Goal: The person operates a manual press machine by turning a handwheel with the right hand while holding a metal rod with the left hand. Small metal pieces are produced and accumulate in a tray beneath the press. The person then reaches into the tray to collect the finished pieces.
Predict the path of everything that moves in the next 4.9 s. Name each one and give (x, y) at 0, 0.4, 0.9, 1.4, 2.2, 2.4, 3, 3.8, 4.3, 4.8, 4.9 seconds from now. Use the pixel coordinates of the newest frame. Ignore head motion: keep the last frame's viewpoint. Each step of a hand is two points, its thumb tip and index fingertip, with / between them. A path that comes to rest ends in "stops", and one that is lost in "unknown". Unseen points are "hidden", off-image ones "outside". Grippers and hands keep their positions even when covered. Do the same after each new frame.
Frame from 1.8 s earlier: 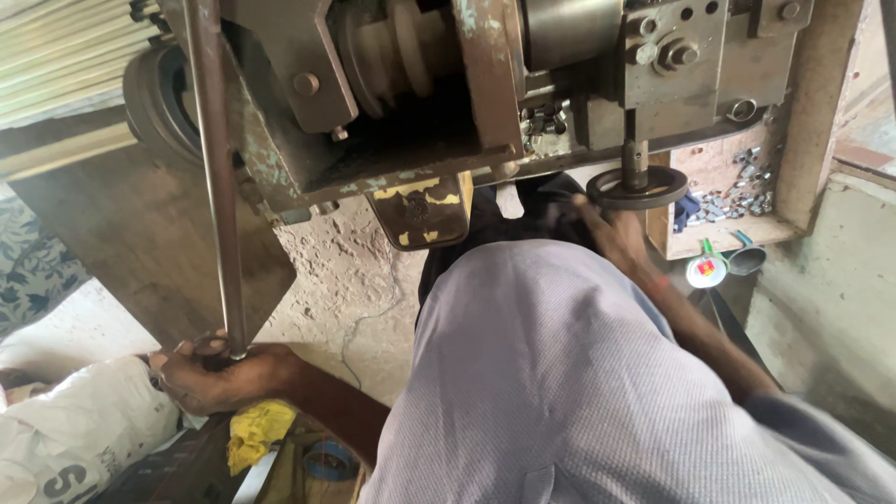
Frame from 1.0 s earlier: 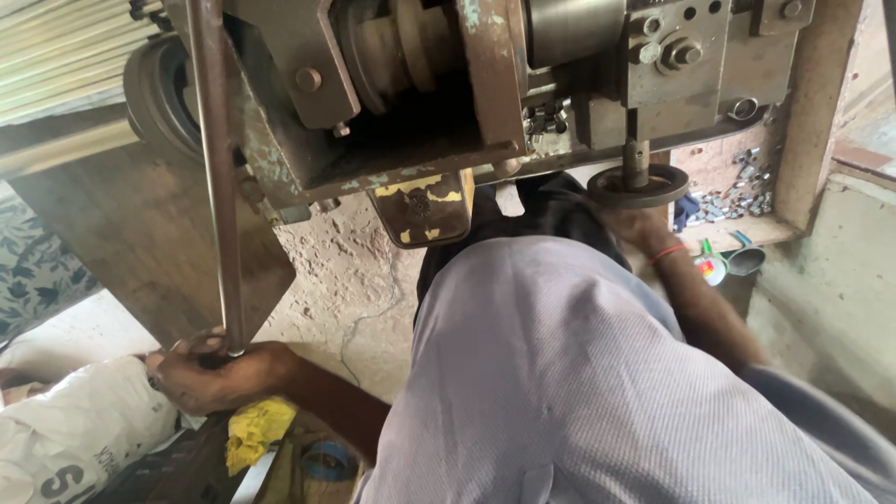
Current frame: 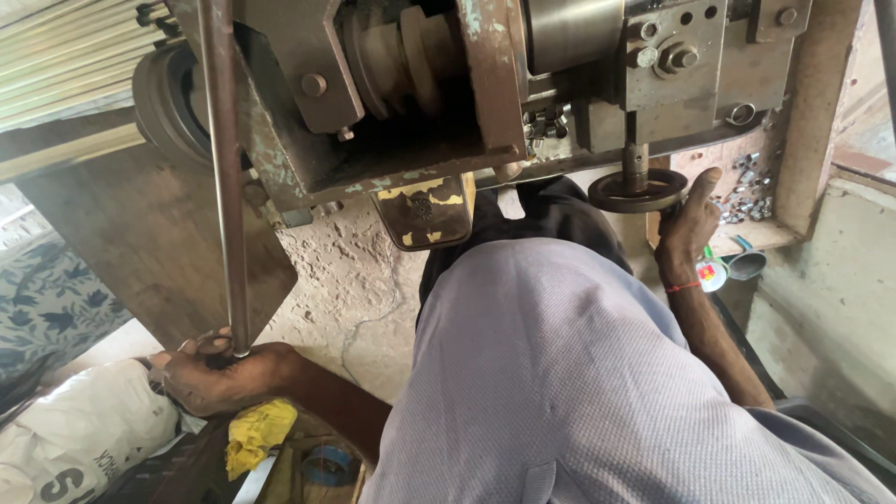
left hand: (182, 349)/(196, 342) (180, 368)/(205, 345) (187, 356)/(212, 347) (158, 371)/(203, 343) (161, 366)/(202, 342) (161, 367)/(198, 340) (171, 367)/(209, 348) (171, 369)/(218, 353) (180, 361)/(215, 351) (200, 357)/(170, 354) (181, 357)/(199, 345)
right hand: (720, 172)/(666, 207) (664, 192)/(641, 214) (624, 233)/(608, 230) (589, 216)/(597, 204) (718, 174)/(655, 189) (724, 174)/(668, 207) (630, 195)/(626, 196) (604, 216)/(608, 201) (675, 185)/(638, 201) (720, 169)/(663, 206) (717, 168)/(664, 199)

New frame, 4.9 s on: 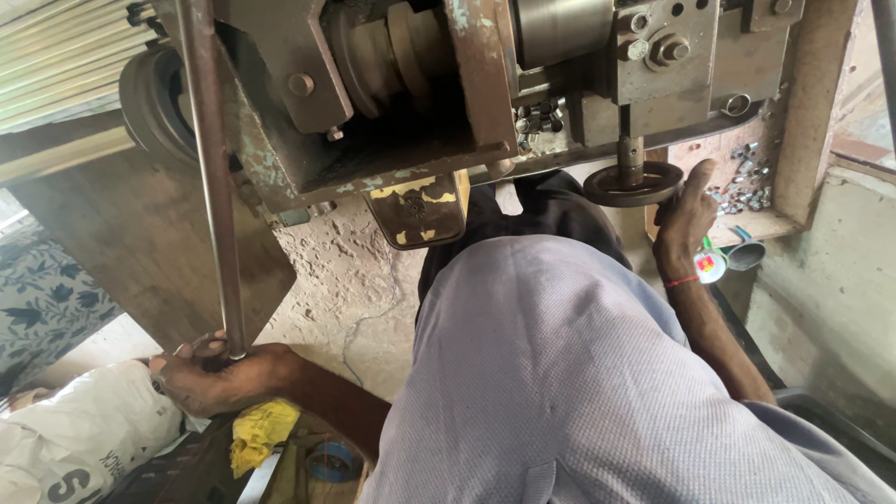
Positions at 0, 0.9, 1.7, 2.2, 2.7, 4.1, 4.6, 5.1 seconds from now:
left hand: (176, 359)/(195, 346) (215, 363)/(183, 359) (178, 357)/(190, 342) (165, 370)/(201, 345) (156, 366)/(196, 342) (186, 343)/(193, 344) (168, 371)/(204, 345) (187, 361)/(175, 341)
right hand: (714, 164)/(661, 195) (637, 195)/(622, 185) (689, 174)/(646, 182) (717, 165)/(659, 193) (647, 192)/(649, 182) (711, 165)/(653, 175) (644, 192)/(633, 206) (595, 222)/(608, 228)

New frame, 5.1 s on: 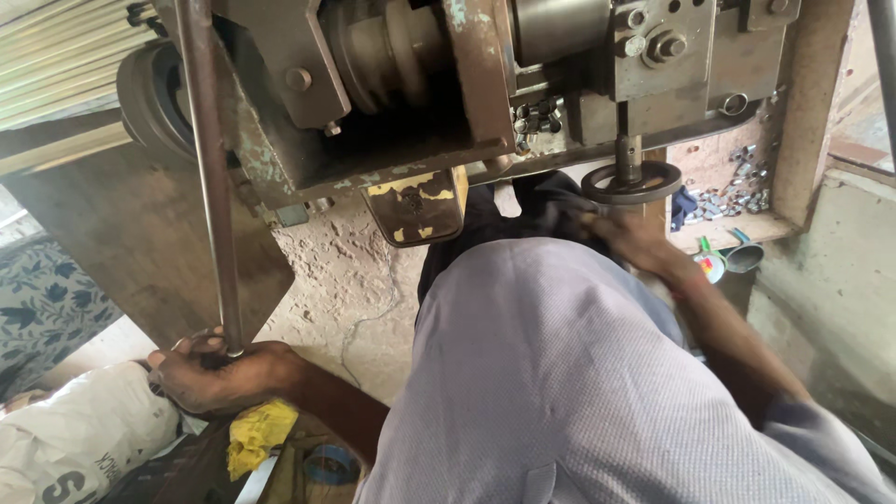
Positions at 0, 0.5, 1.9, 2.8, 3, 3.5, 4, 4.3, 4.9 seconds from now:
left hand: (182, 359)/(170, 340) (157, 366)/(194, 340) (170, 363)/(201, 346) (158, 362)/(203, 343) (151, 370)/(195, 342) (166, 368)/(197, 344) (170, 369)/(196, 344) (158, 376)/(193, 345) (223, 353)/(192, 368)
right hand: (592, 221)/(605, 227) (603, 216)/(604, 204) (594, 200)/(598, 192) (591, 214)/(599, 200) (643, 193)/(644, 180) (704, 165)/(648, 170) (718, 163)/(653, 181) (595, 197)/(598, 199) (627, 192)/(622, 178)

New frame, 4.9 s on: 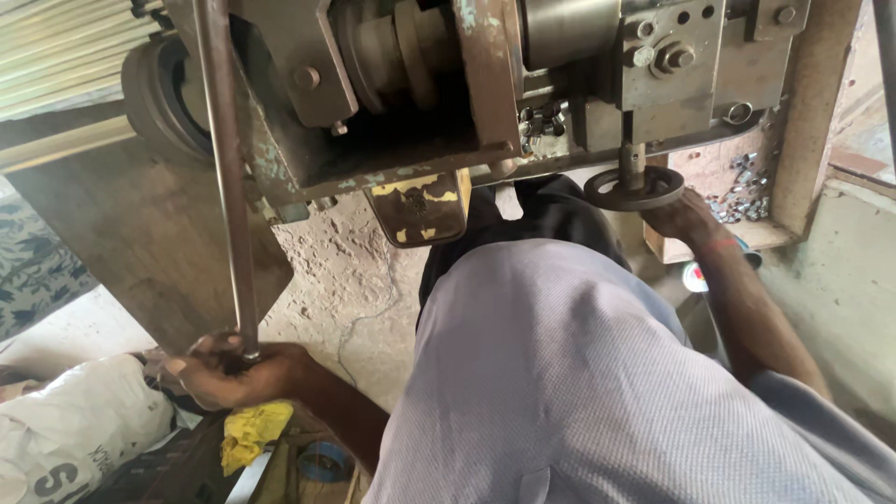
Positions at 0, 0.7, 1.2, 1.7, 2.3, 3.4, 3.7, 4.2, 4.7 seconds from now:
left hand: (224, 347)/(193, 362) (173, 363)/(195, 335) (172, 359)/(200, 340) (182, 351)/(209, 340) (203, 343)/(173, 357) (186, 358)/(179, 338) (191, 341)/(181, 343) (160, 371)/(203, 343) (192, 358)/(203, 336)
right hand: (630, 194)/(625, 181) (607, 206)/(613, 212) (721, 170)/(661, 193) (623, 199)/(619, 209) (606, 194)/(597, 185) (714, 168)/(659, 193) (721, 166)/(660, 192) (631, 187)/(631, 185) (636, 192)/(631, 184)

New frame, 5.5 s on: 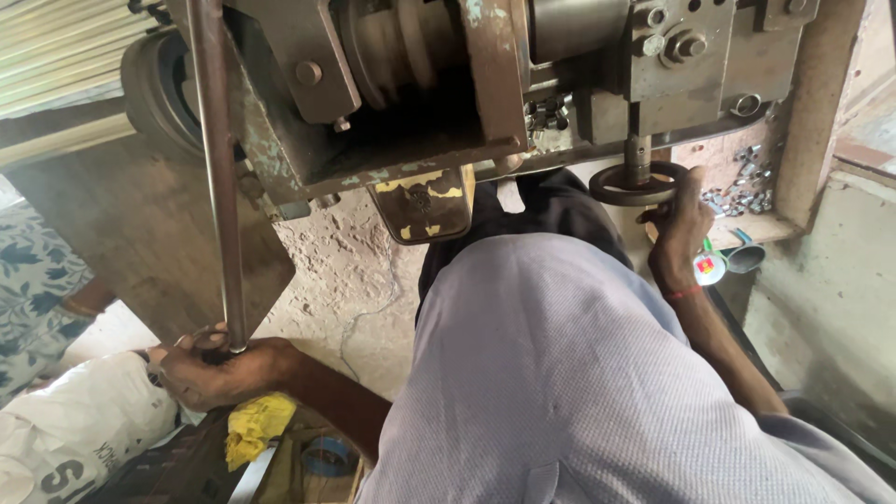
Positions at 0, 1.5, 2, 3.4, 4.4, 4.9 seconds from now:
left hand: (158, 363)/(197, 336) (204, 339)/(181, 352) (188, 347)/(171, 341) (192, 335)/(193, 339) (173, 342)/(201, 341) (187, 346)/(152, 345)
right hand: (694, 175)/(649, 185) (630, 189)/(625, 181) (606, 197)/(617, 186) (673, 200)/(665, 198) (603, 200)/(608, 193) (721, 158)/(658, 175)

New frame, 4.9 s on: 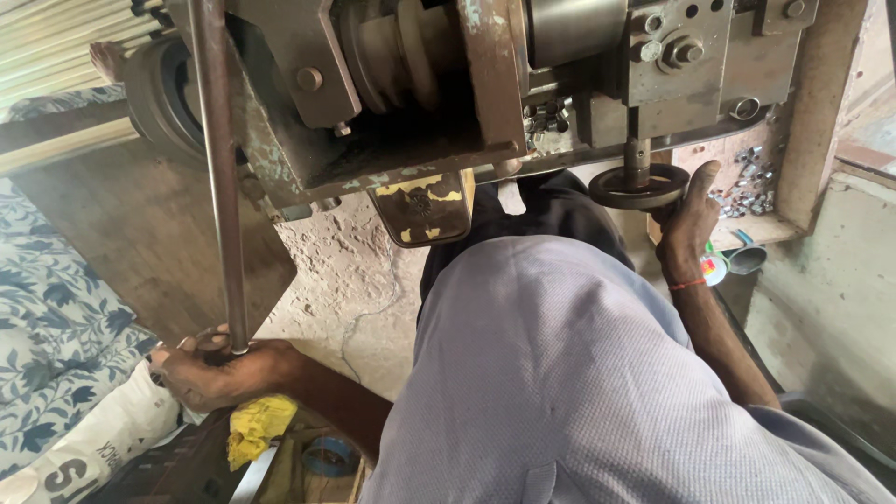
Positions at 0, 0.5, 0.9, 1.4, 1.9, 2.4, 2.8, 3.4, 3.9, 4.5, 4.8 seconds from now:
round metal handwheel: (638, 185) (640, 192) (634, 203) (630, 211) (616, 206) (662, 256) stops
long steel lever rod: (223, 176) (225, 181) (238, 200) (259, 203) (290, 204) (331, 212) (350, 220) (354, 227) (355, 239) stops
left hand: (188, 350)/(153, 349) (165, 375)/(203, 343) (173, 378)/(208, 360) (224, 368)/(256, 355) (323, 325)/(308, 302) (360, 307)/(338, 285) (378, 308)/(353, 295) (384, 316)/(361, 305) stops
right hand: (718, 164)/(657, 180) (675, 181)/(640, 198) (662, 222)/(654, 224) (634, 237)/(620, 248) (656, 213)/(682, 205) (655, 119)/outside (677, 71)/outside (715, 24)/outside outside outside outside

